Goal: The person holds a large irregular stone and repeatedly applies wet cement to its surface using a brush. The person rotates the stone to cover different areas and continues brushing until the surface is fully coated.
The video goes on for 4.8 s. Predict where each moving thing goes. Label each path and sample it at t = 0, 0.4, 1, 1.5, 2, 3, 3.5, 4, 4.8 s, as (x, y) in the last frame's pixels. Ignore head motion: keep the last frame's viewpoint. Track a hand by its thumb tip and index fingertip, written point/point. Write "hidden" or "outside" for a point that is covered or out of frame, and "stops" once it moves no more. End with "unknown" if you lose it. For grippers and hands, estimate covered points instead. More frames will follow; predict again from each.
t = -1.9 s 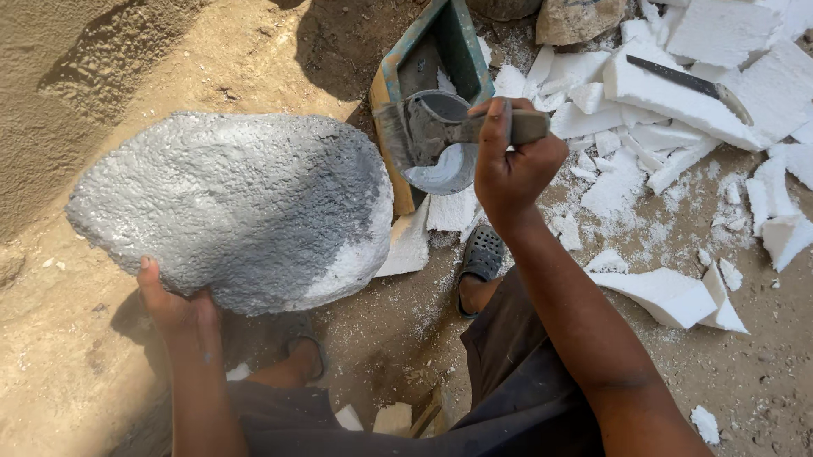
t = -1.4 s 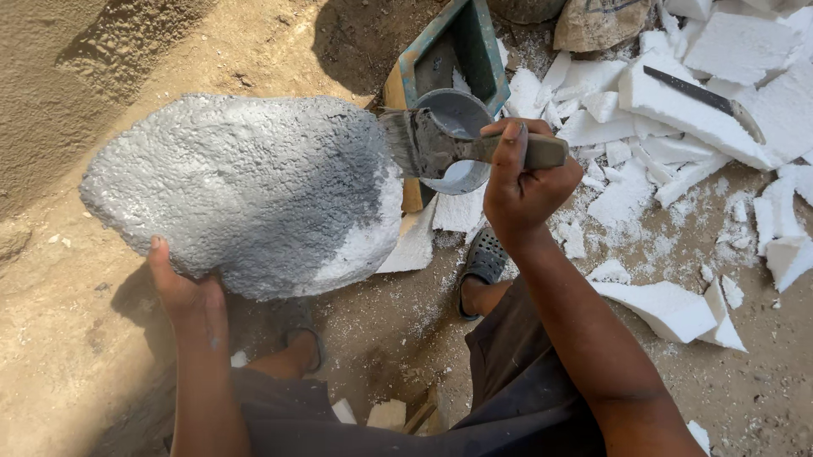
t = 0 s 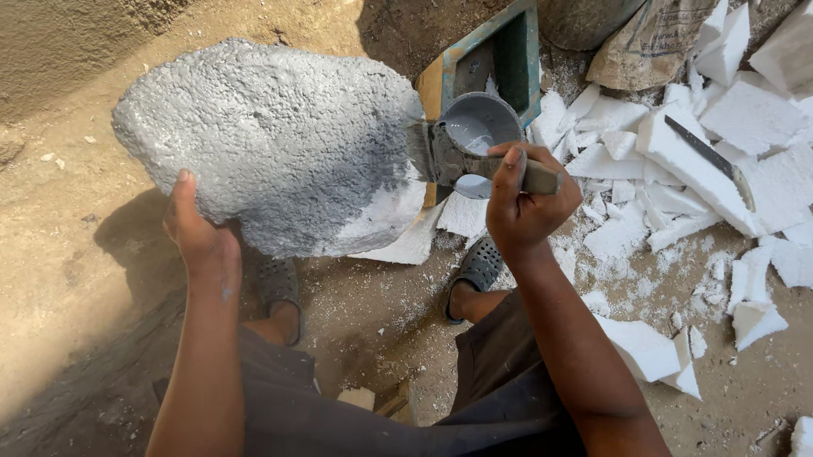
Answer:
large gray-coated foam stone: (273, 146) (279, 145) (271, 134) (272, 136) (274, 139) (291, 125) (295, 124) (306, 108) (313, 88)
paintbrush with wooden handle: (480, 165) (465, 170) (427, 176) (432, 172) (452, 163) (412, 226) (399, 231) (401, 226) (395, 220)
left hand: (182, 176)/(192, 159) (193, 171)/(201, 166) (198, 171)/(211, 163) (197, 169)/(192, 183) (200, 166)/(203, 174) (208, 163)/(225, 164) (206, 164)/(237, 162) (202, 179)/(226, 153) (303, 183)/(274, 148)
right hand: (509, 142)/(495, 167) (487, 146)/(476, 156) (445, 157)/(449, 162) (450, 155)/(449, 161) (479, 144)/(472, 148) (417, 165)/(417, 177) (400, 169)/(414, 160) (427, 169)/(416, 176) (430, 162)/(413, 168)

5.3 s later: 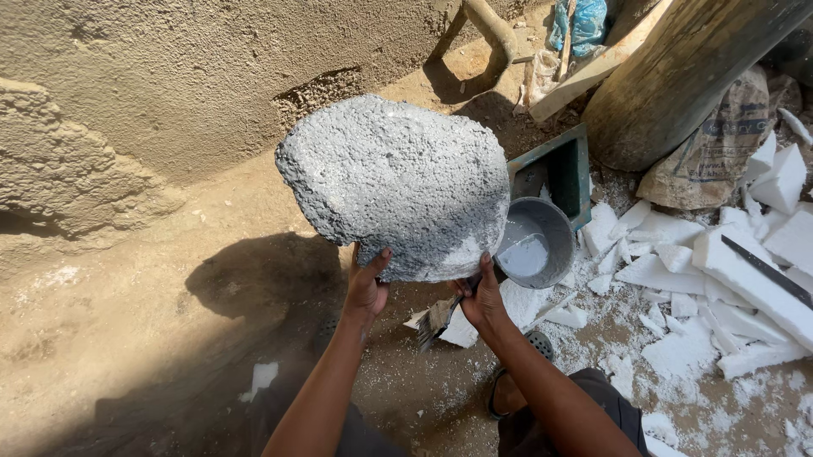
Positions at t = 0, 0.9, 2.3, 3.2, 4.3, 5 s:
large gray-coated foam stone: (396, 187) (391, 182) (412, 190) (347, 189) (333, 187) (332, 187)
paintbrush with wooden handle: (448, 306) (553, 172) (422, 166) (555, 245) (602, 266) (605, 271)
left hand: (390, 254)/(371, 231) (404, 241)/(378, 222) (427, 246)/(414, 218) (345, 247)/(354, 236) (331, 243)/(339, 231) (335, 242)/(341, 225)
right hand: (490, 256)/(477, 255) (572, 153)/(565, 134) (460, 127)/(455, 153) (558, 230)/(560, 235) (637, 253)/(624, 263) (645, 259)/(629, 269)

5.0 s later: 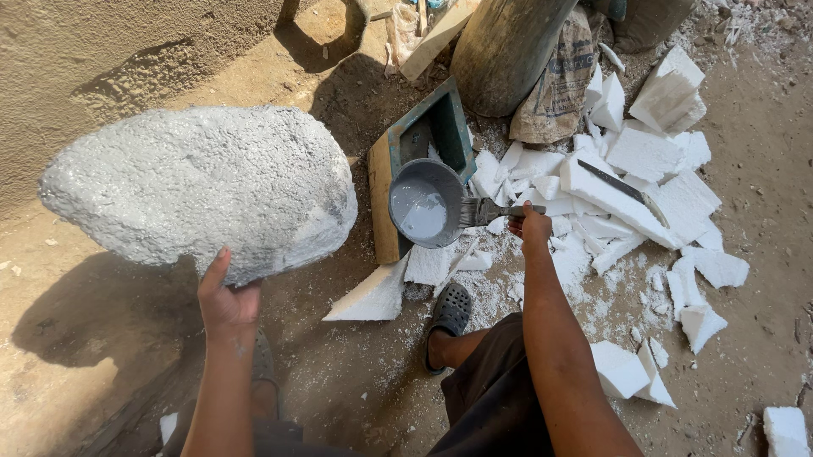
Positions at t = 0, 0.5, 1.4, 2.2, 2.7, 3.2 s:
large gray-coated foam stone: (203, 190) (228, 191) (260, 178) (264, 180) (264, 179) (258, 192)
paintbrush with wooden handle: (498, 211) (516, 169) (401, 202) (398, 219) (381, 224) (365, 245)
left hand: (225, 252)/(228, 231) (231, 248)/(236, 232) (274, 243)/(243, 232) (280, 238)/(245, 236) (287, 233)/(250, 217) (283, 230)/(244, 243)
right hand: (526, 193)/(516, 204) (561, 168)/(543, 173) (429, 178)/(419, 188) (415, 201)/(408, 207) (404, 207)/(399, 211) (384, 232)/(383, 234)

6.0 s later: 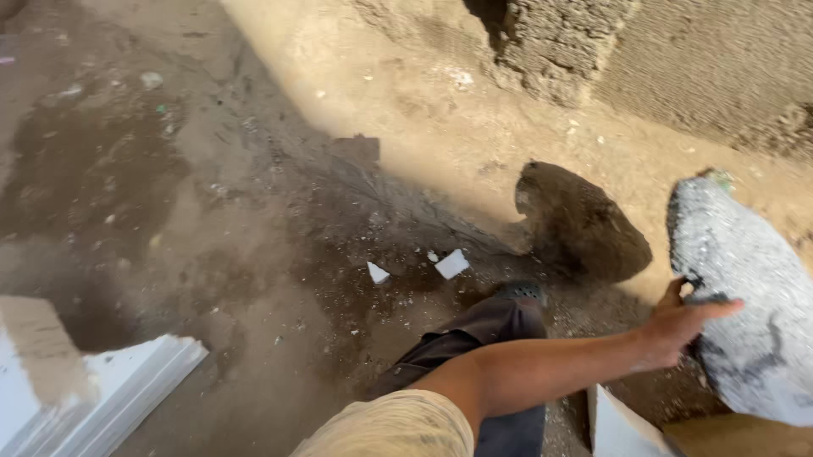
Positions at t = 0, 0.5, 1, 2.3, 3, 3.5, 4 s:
large gray-coated foam stone: (747, 302) (699, 277) (680, 279) (689, 270) (650, 288) (644, 279) (634, 271)
paintbrush with wooden handle: hidden (765, 451) (751, 442) (747, 430) (698, 447) (701, 444) (705, 439)
left hand: (751, 304)/(729, 296) (683, 304)/(630, 266) (683, 311)/(619, 276) (679, 311)/(659, 289) (649, 289)/(648, 299) (647, 294)/(620, 286) (640, 294)/(606, 280)

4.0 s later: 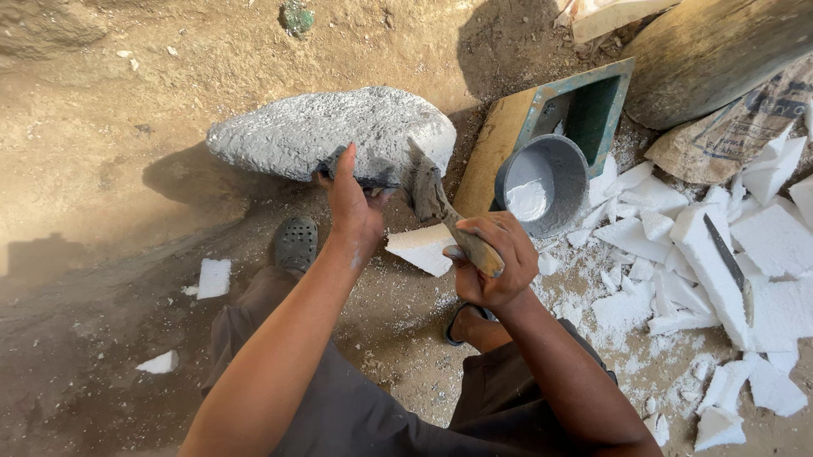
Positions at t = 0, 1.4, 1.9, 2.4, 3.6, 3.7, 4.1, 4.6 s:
large gray-coated foam stone: (335, 136) (342, 135) (354, 109) (364, 105) (357, 97) (362, 99) (353, 94) (350, 91)
paintbrush with wooden handle: (450, 217) (456, 199) (485, 181) (451, 198) (501, 201) (516, 210) (518, 208) (522, 205)
left hand: (352, 150)/(331, 158) (349, 152)/(333, 154) (366, 155)/(320, 153) (368, 159)/(324, 147) (343, 150)/(335, 130) (341, 147)/(338, 129) (330, 142)/(329, 133) (329, 146)/(318, 125)
right hand: (440, 235)/(459, 218) (454, 216)/(470, 199) (494, 190)/(507, 183) (468, 214)/(482, 199) (506, 213)/(523, 204) (510, 217)/(531, 207) (515, 216)/(540, 203) (520, 215)/(540, 203)

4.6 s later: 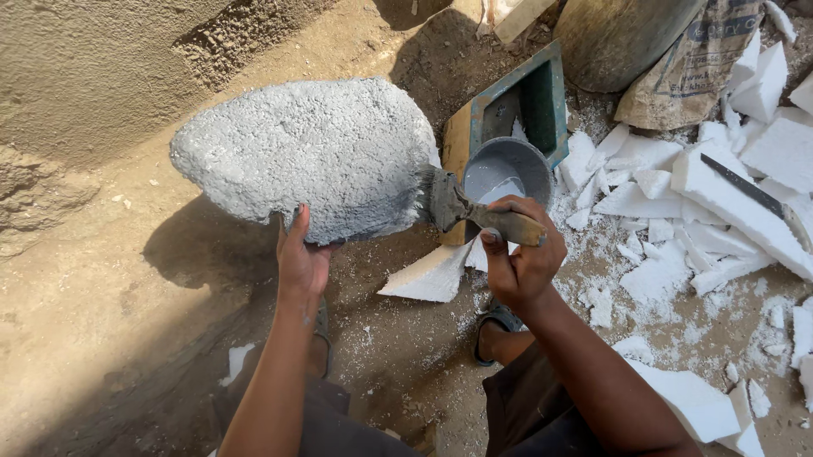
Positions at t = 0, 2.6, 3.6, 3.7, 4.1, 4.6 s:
large gray-coated foam stone: (309, 159) (319, 117) (285, 147) (279, 145) (280, 148) (288, 152)
paintbrush with wooden handle: (475, 212) hidden (582, 173) (555, 187) (546, 203) (540, 207)
left hand: (302, 213)/(294, 196) (303, 188)/(298, 177) (282, 207)/(287, 191) (277, 209)/(285, 192) (280, 213)/(285, 194) (291, 211)/(295, 196)
right hand: (476, 221)/(492, 204) outside (614, 175)/(617, 170) (578, 177)/(582, 173) (567, 193)/(566, 189) (557, 195)/(556, 191)

